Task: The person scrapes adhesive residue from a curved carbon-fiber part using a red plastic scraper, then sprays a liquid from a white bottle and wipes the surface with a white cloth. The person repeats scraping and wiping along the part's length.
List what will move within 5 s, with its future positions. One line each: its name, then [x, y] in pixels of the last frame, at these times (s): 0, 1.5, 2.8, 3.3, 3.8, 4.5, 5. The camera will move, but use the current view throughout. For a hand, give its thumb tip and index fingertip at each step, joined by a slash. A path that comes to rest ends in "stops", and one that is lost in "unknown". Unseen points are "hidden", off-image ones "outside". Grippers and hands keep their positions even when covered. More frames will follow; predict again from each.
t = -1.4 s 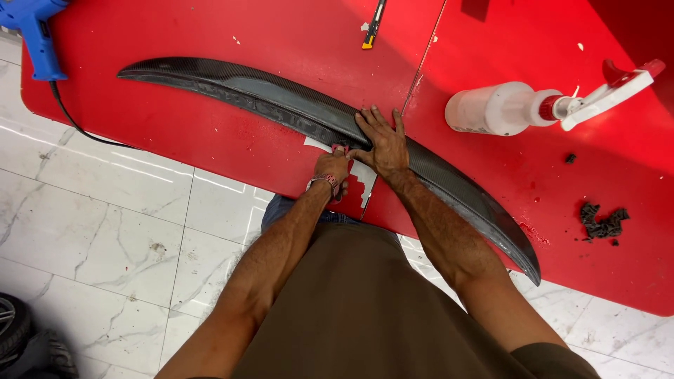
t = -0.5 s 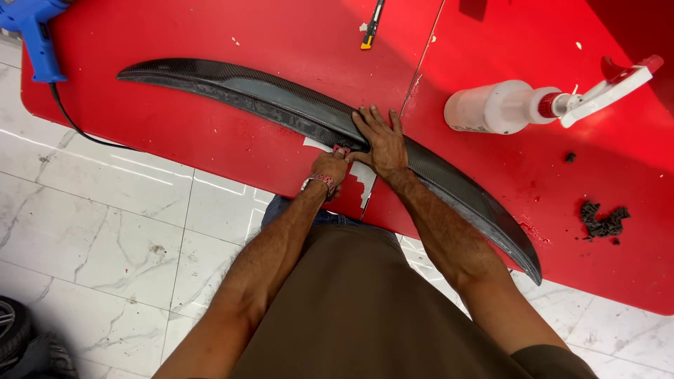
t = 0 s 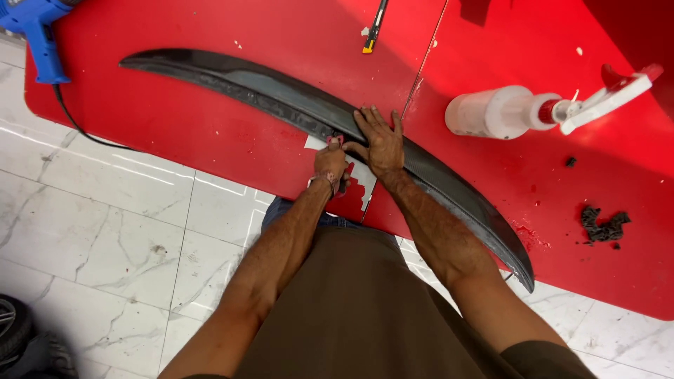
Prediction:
red plastic scraper: [335, 145] [314, 178] [292, 162] [302, 160] [308, 168] stops
left hand: [336, 141]/[349, 158] [314, 179]/[312, 189] [290, 165]/[292, 178] [302, 163]/[307, 174] [309, 169]/[317, 180] stops
right hand: [342, 146]/[354, 111] [355, 192]/[361, 190] [363, 198]/[364, 197] [504, 231]/[501, 232] outside/[661, 244] [669, 225]/[666, 224] outside

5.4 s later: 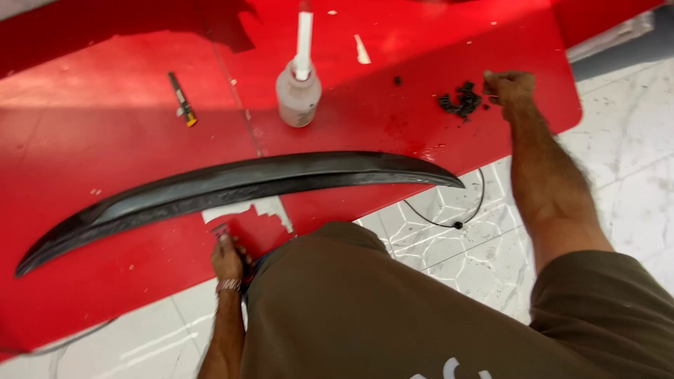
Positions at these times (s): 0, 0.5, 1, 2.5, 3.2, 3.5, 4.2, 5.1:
curved carbon-fiber spoiler: [230, 183] [230, 183] [251, 176] stops
red plastic scraper: [222, 235] [236, 226] [222, 209] [224, 201] [230, 197] [230, 194] [224, 196] [229, 196]
left hand: [223, 234]/[237, 241] [239, 227]/[246, 229] [221, 213]/[219, 215] [226, 203]/[223, 207] [230, 202]/[227, 206] [231, 200]/[225, 203] [225, 205]/[220, 209] [235, 201]/[226, 207]
right hand: [484, 70]/[487, 79] [375, 139]/[376, 137] [292, 170]/[294, 146] [291, 174]/[279, 157] stops

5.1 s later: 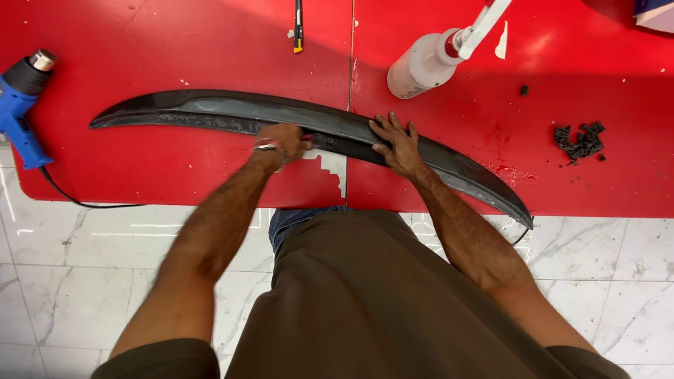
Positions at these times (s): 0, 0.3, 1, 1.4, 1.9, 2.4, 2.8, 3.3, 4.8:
curved carbon-fiber spoiler: [326, 127] [325, 128] [326, 128] [326, 129] [329, 131] [331, 128] [329, 128] [320, 140] [324, 135]
red plastic scraper: [305, 141] [295, 138] [312, 141] [311, 143] [308, 144] [323, 143] [323, 146] [321, 162] [325, 163]
left hand: [309, 148]/[297, 150] [296, 144]/[286, 147] [313, 147]/[303, 149] [315, 149]/[304, 151] [312, 152]/[301, 153] [327, 149]/[315, 152] [330, 150]/[318, 155] [322, 163]/[319, 175] [328, 161]/[326, 170]
right hand: [371, 142]/[368, 120] [370, 144]/[367, 121] [370, 142]/[367, 120] [371, 143]/[367, 121] [371, 144]/[368, 122] [373, 140]/[371, 118] [373, 144]/[370, 122] [353, 163]/[355, 128] [329, 171]/[318, 124]

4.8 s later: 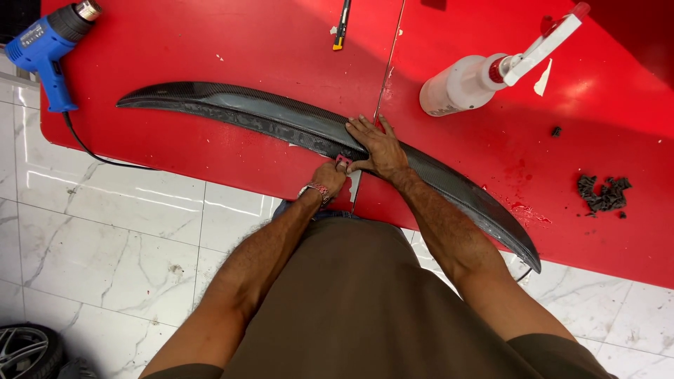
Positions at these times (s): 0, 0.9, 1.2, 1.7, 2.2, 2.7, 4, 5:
red plastic scraper: [342, 164] [341, 160] [342, 160] [342, 159] [339, 162] [339, 158] [339, 154] [325, 156]
left hand: [345, 163]/[341, 171] [342, 160]/[352, 170] [348, 158]/[346, 174] [343, 157]/[351, 170] [342, 161]/[342, 175] [346, 159]/[341, 175] [340, 151]/[347, 167] [324, 154]/[328, 166]
right hand: [345, 173]/[344, 124] [346, 161]/[345, 126] [346, 169]/[345, 125] [346, 162]/[346, 127] [346, 167]/[345, 124] [344, 162]/[345, 124] [344, 158]/[345, 125] [335, 155]/[336, 149]

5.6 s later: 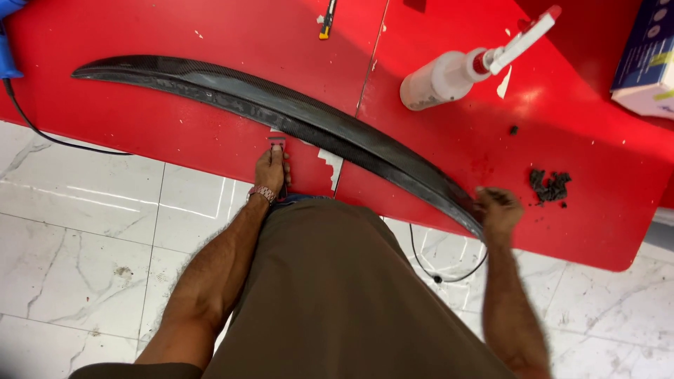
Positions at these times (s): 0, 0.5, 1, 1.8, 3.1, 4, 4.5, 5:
red plastic scraper: [277, 146] [275, 148] [275, 148] [273, 148] [202, 133] [171, 120] [137, 102] [133, 103]
left hand: [276, 147]/[289, 157] [275, 147]/[285, 160] [275, 148]/[285, 161] [273, 150]/[285, 159] [201, 134]/[215, 145] [172, 120]/[186, 130] [142, 102]/[148, 110] [141, 105]/[141, 117]
right hand: [477, 186]/[486, 189] [603, 176]/[585, 179] [587, 177]/[607, 182] [374, 164]/[374, 148] [294, 156]/[283, 124] [334, 158]/[340, 154] [356, 139]/[391, 135] [462, 24]/[504, 25]

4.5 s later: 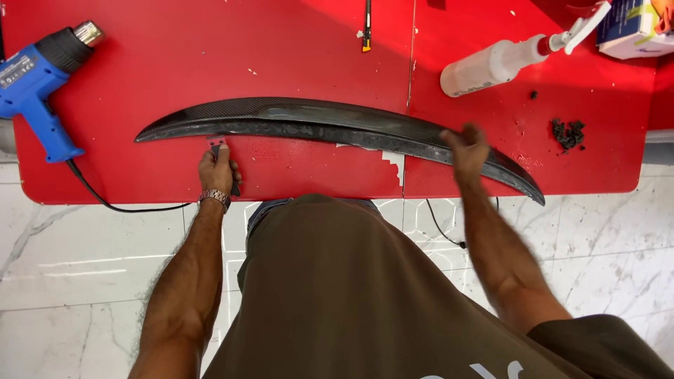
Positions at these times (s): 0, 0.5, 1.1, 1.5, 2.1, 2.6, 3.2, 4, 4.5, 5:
red plastic scraper: [218, 148] [220, 150] [220, 147] [223, 148] [221, 150] [222, 150] [222, 149] [222, 148] [223, 150] [233, 155]
white spray bottle: [497, 64] [491, 64] [470, 176] [387, 228] [389, 220] [386, 219] [384, 216] [404, 223] [424, 229] [446, 226]
left hand: [224, 147]/[228, 154] [227, 150]/[230, 161] [227, 148]/[230, 161] [229, 149]/[233, 157] [228, 151]/[232, 158] [229, 150]/[233, 158] [228, 150]/[232, 157] [229, 150]/[233, 157] [230, 151]/[234, 158] [239, 157]/[243, 164]
right hand: [434, 132]/[463, 122] [537, 15]/[566, 9] [499, 124]/[516, 105] [371, 166]/[378, 157] [397, 154]/[398, 165] [383, 149]/[387, 156] [374, 154]/[380, 160] [409, 157]/[399, 175] [448, 159]/[432, 168] [500, 175]/[482, 172]

